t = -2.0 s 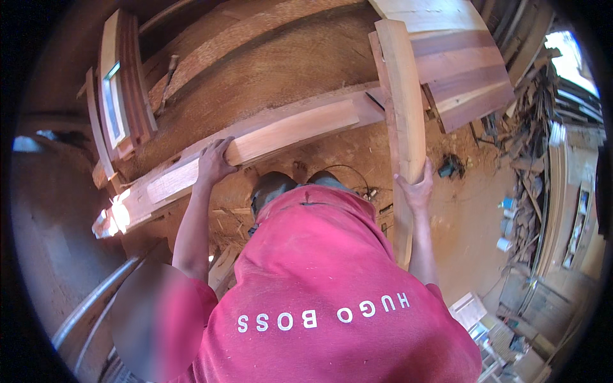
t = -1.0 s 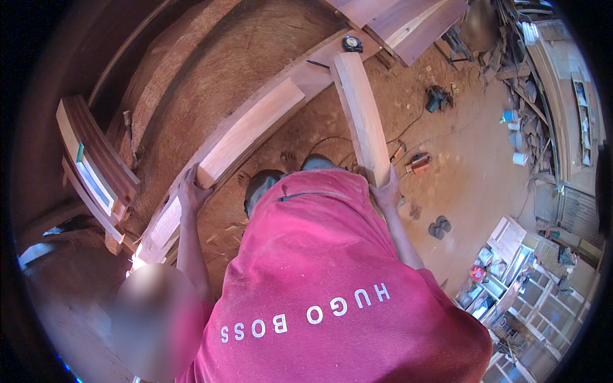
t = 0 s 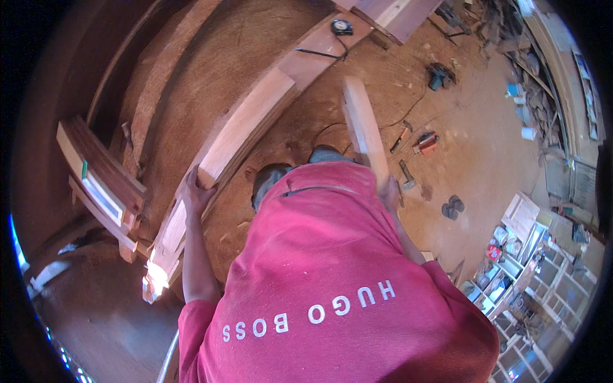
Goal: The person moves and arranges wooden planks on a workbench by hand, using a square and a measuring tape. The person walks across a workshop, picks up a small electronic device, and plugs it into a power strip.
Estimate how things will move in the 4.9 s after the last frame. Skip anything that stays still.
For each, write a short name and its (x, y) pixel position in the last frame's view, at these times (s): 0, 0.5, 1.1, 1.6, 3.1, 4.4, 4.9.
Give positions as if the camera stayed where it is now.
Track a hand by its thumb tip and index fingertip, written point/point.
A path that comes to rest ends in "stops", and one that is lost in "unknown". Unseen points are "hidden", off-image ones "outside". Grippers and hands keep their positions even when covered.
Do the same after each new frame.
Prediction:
light wooden plank: (372, 144) (361, 123) (328, 107) (308, 135) (369, 165) (289, 41) (278, 49)
long pale wooden plank: (215, 161) (216, 167) (210, 168) (212, 156) (218, 162) (224, 158) (229, 147)
left hand: (213, 186)/(196, 164) (221, 182)/(204, 161) (224, 174)/(207, 154) (231, 161)/(216, 145) (220, 185)/(201, 162) (259, 141)/(242, 120) (259, 145)/(244, 119)
right hand: (370, 187)/(393, 173) (378, 172)/(396, 152) (373, 157)/(384, 132) (369, 174)/(377, 147) (377, 208)/(391, 192) (298, 59)/(307, 29) (271, 61)/(281, 29)

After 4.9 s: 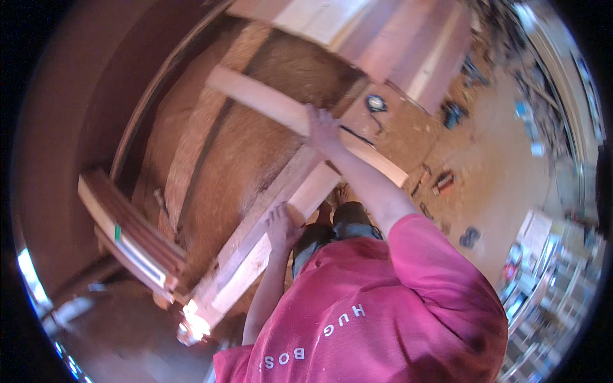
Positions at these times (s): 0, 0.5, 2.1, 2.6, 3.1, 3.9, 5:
left hand: (303, 226)/(286, 203) (290, 224)/(268, 200) (516, 183)/(515, 176) (500, 193)/(496, 190) (514, 223)/(511, 218) (525, 262)/(523, 264) (523, 286)/(523, 284)
right hand: (304, 139)/(309, 105) (425, 174)/(431, 169) (417, 246)/(411, 247) (477, 272)/(473, 272) (497, 282)/(494, 283) (492, 288)/(489, 288) (505, 344)/(504, 345)

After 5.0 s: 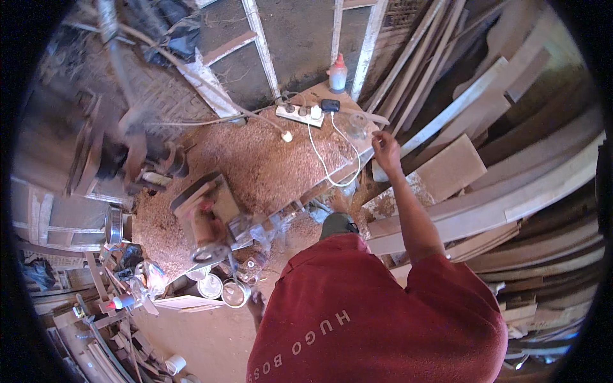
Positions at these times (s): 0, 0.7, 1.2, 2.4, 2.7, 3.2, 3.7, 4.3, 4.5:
small black device with display: (329, 105) (329, 105) (330, 111) (331, 123) (328, 126) (323, 123) (325, 117) (326, 114) (327, 112)
white charging cable: (335, 183) (335, 183) (335, 183) (353, 159) (343, 162) (341, 145) (344, 141) stops
left hand: (259, 292)/(258, 291) (287, 262)/(282, 260) (315, 282)/(312, 283) (340, 138)/(311, 118) (334, 147)/(304, 126) (300, 130)/(301, 122) (302, 125)/(300, 120) stops
right hand: (372, 141)/(374, 136) (373, 126)/(374, 122) (337, 117)/(332, 104) (351, 138)/(329, 119) (345, 118)/(329, 116) (340, 139)/(337, 130) (337, 139)/(334, 128) stops

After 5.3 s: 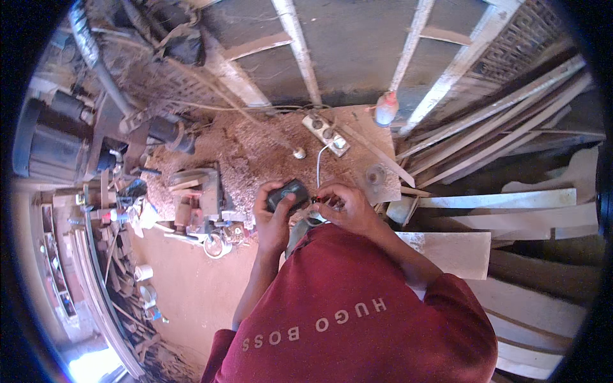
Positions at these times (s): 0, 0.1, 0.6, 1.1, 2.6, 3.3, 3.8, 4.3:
small black device with display: (287, 197) (286, 195) (324, 199) (356, 147) (297, 204) hidden hidden hidden
white charging cable: (318, 187) (321, 198) (315, 175) (344, 200) (277, 226) hidden hidden hidden
tiny black earbud: hidden hidden hidden hidden hidden hidden outside (178, 363)
left hand: (288, 196)/(282, 185) (289, 199)/(280, 187) (318, 184)/(322, 185) (313, 185)/(316, 181) unknown
right hand: (318, 209)/(322, 198) (330, 204)/(330, 198) (325, 216)/(326, 194) (360, 158)/(364, 140) (256, 258)/(261, 258) (212, 298)/(215, 297) (175, 337)/(177, 336) (175, 364)/(175, 364)

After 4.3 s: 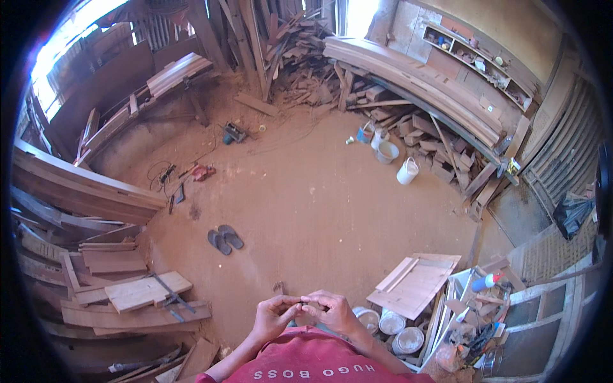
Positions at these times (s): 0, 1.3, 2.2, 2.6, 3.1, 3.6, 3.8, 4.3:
tiny black earbud: (302, 303) (261, 225) (247, 223) (253, 219) stops
left hand: (297, 307)/(299, 301) (265, 222)/(270, 226) (260, 225)/(259, 226) stops
right hand: (304, 308)/(304, 298) (259, 205)/(259, 206) (258, 214)/(258, 208) (257, 218)/(256, 212) stops

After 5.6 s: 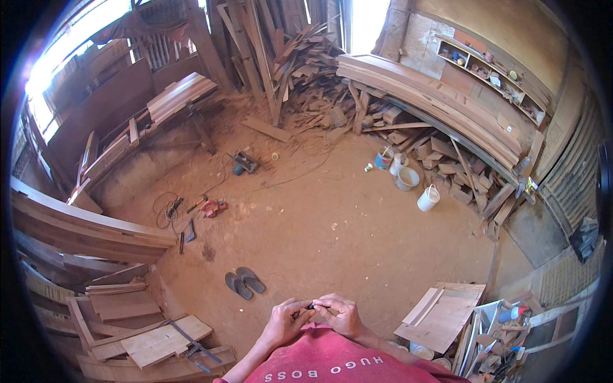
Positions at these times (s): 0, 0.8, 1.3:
tiny black earbud: (311, 306) (312, 297) (291, 278)
left hand: (312, 313)/(310, 304) (312, 305)/(308, 294) (290, 283)/(288, 274)
right hand: (318, 308)/(317, 302) (323, 296)/(319, 290) (300, 278)/(295, 273)

